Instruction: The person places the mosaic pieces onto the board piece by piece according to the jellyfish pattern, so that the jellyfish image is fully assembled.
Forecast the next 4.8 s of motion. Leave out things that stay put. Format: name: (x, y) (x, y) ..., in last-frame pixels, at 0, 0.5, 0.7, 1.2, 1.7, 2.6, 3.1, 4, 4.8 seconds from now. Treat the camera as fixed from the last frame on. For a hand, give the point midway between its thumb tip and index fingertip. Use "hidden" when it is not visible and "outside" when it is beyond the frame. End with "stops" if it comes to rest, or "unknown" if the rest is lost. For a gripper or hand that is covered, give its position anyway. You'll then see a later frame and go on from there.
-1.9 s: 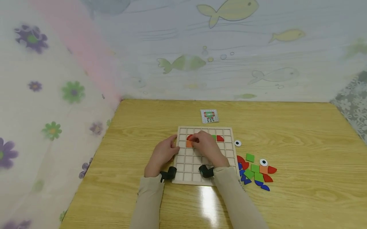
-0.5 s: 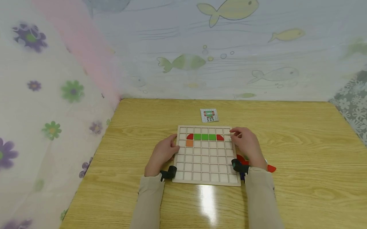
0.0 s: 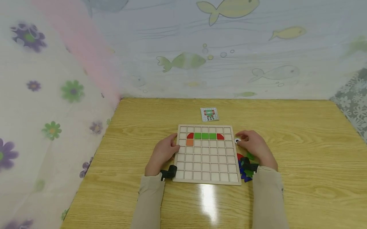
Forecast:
white round eye piece: (237, 141) (238, 141) (236, 137) (219, 136) (204, 139) (197, 143) stops
right hand: (235, 139) (235, 141) (234, 136) (219, 135) (203, 137) (196, 142) (197, 140) (226, 148) (258, 158)

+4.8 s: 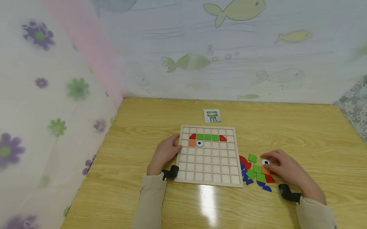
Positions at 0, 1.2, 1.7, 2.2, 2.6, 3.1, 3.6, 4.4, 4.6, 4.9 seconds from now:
white round eye piece: (265, 162) (245, 148) (227, 145) (220, 144) (216, 144) stops
right hand: (260, 160) (241, 147) (225, 144) (219, 143) (215, 143) (214, 142) (216, 141) (235, 149) (242, 153) (256, 158)

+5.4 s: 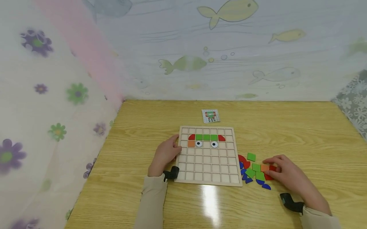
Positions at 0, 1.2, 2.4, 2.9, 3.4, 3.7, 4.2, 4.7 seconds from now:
orange square tile: (265, 168) (241, 150) (224, 145) stops
red quarter-circle tile: (241, 158) (241, 158) (241, 158) (241, 158) (241, 158) (241, 158) (242, 157) (241, 150)
right hand: (262, 167) (239, 148) (223, 143) (221, 144) (227, 140) (234, 142) (237, 152) (238, 151)

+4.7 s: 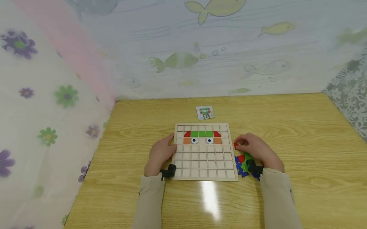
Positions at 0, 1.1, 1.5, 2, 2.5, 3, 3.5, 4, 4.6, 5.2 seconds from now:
red quarter-circle tile: (236, 145) (215, 143) (203, 144) (192, 143) (187, 146) stops
right hand: (234, 146) (212, 143) (201, 143) (191, 142) (183, 148) (184, 146) (187, 142) (207, 140) (235, 143) (244, 150)

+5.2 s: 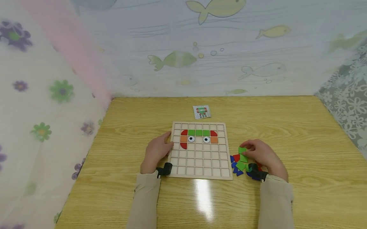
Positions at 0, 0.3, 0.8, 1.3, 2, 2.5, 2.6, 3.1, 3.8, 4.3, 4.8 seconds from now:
green square tile: (243, 151) (242, 150) (241, 150) (242, 151) (241, 150) (242, 150) (242, 150) (240, 145) (204, 149) (193, 144) (192, 145)
right hand: (240, 149) (239, 148) (238, 149) (237, 149) (236, 149) (236, 149) (236, 149) (235, 145) (202, 145) (191, 142) (191, 143)

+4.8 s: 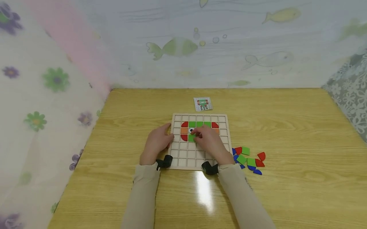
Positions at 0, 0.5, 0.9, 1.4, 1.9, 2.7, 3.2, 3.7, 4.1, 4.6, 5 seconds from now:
green square tile: (251, 162) (251, 162) (251, 162) (251, 163) (248, 156) (242, 146) (227, 137) (212, 134) (204, 135) (201, 137) (200, 138)
green square tile: (242, 160) (242, 160) (242, 160) (242, 160) (239, 154) (235, 144) stops
red quarter-circle tile: (239, 151) (239, 151) (239, 151) (239, 151) (239, 145) (238, 135) stops
right hand: (191, 136) (203, 141) (228, 155) (243, 165) (241, 157) (236, 146) (223, 135) (209, 130) (204, 132) (200, 135) (199, 137)

